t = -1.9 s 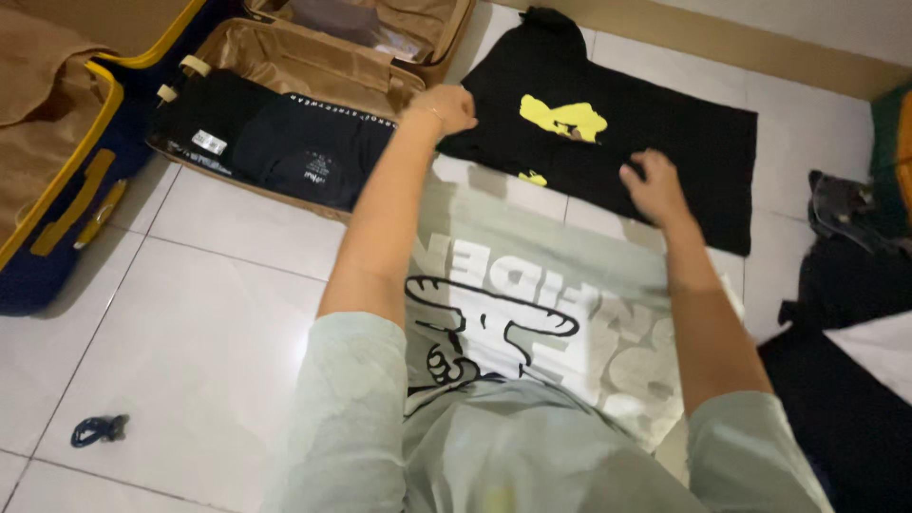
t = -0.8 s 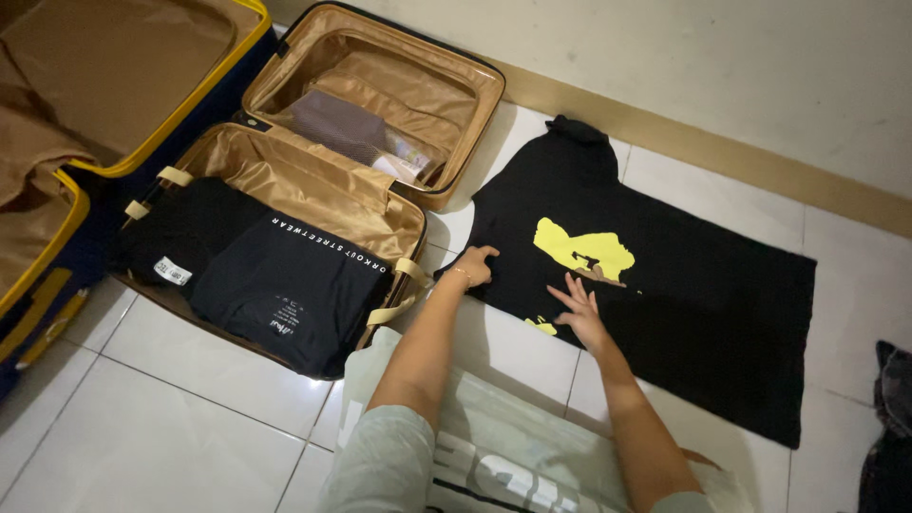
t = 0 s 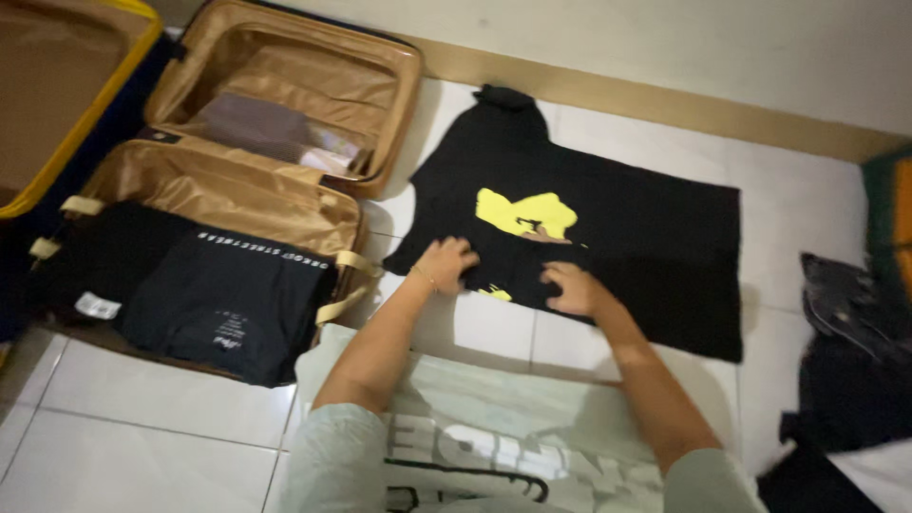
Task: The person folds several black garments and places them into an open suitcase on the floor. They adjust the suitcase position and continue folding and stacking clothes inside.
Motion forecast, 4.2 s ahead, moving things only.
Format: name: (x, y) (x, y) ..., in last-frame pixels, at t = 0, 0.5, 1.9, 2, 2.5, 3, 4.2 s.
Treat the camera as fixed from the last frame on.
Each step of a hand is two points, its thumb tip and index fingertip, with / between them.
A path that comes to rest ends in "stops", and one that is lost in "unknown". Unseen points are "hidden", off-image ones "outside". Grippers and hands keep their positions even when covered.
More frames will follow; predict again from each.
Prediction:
black T-shirt with yellow print: (577, 235) (564, 234) (561, 241) (558, 261) (563, 272) (558, 263) (565, 250)
left hand: (456, 279)/(471, 256) (455, 279)/(464, 269) (431, 136)/(428, 125) (420, 170)/(419, 162) (403, 232)/(406, 232) (398, 246)/(401, 245) (409, 244)/(421, 212)
right hand: (550, 305)/(543, 276) (634, 328)/(634, 318) (731, 223)/(742, 212) (731, 245)/(742, 238) (719, 306)/(725, 299) (685, 310)/(695, 303) (499, 249)/(498, 219)

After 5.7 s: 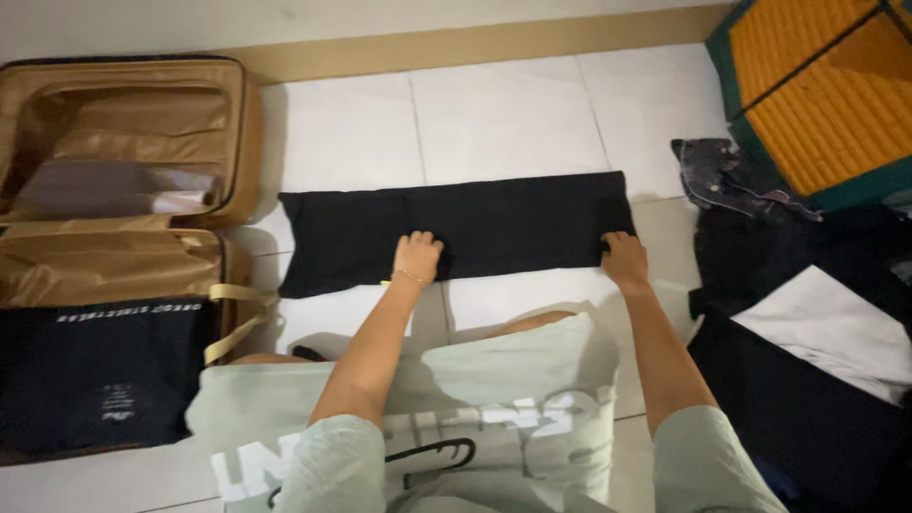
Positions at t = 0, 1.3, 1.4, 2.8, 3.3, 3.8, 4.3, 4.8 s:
black T-shirt with yellow print: (459, 231) (453, 236) (455, 237) (442, 233) (416, 236) (422, 234) stops
left hand: (428, 257)/(436, 248) (477, 256)/(453, 197) (477, 255)/(453, 197) (453, 198)/(455, 198) (464, 245)/(458, 214) (520, 228)/(517, 190) (573, 238)/(570, 193) (533, 250)/(528, 202)
right hand: (604, 252)/(600, 237) (603, 178)/(616, 177) (605, 176)/(619, 179) (545, 200)/(564, 185) (494, 211)/(499, 192) (549, 186)/(556, 169) (630, 207)/(616, 207) (541, 214)/(549, 193)

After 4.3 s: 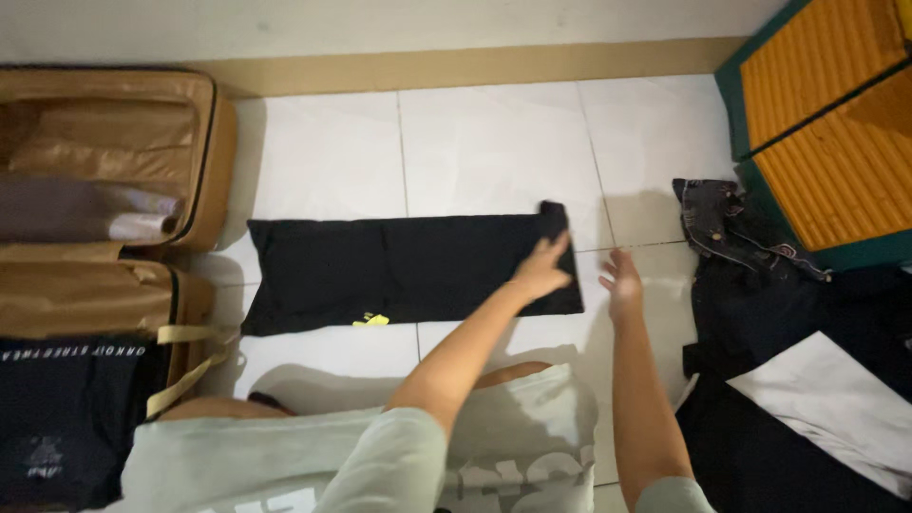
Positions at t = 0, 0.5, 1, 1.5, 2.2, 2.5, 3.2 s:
black T-shirt with yellow print: (416, 271) (409, 274) (406, 279) (390, 269) (383, 269) (347, 277) (349, 259)
left hand: (564, 282)/(564, 232) (521, 292)/(518, 240) (528, 278)/(515, 240) (427, 237)/(438, 236) (419, 278)/(413, 252) (324, 235)/(337, 236) (312, 261)/(311, 262)
right hand: (627, 251)/(614, 246) (532, 252)/(542, 229) (529, 261)/(566, 240) (490, 254)/(502, 240) (468, 264)/(484, 255) (384, 255)/(391, 239) (366, 257)/(387, 254)

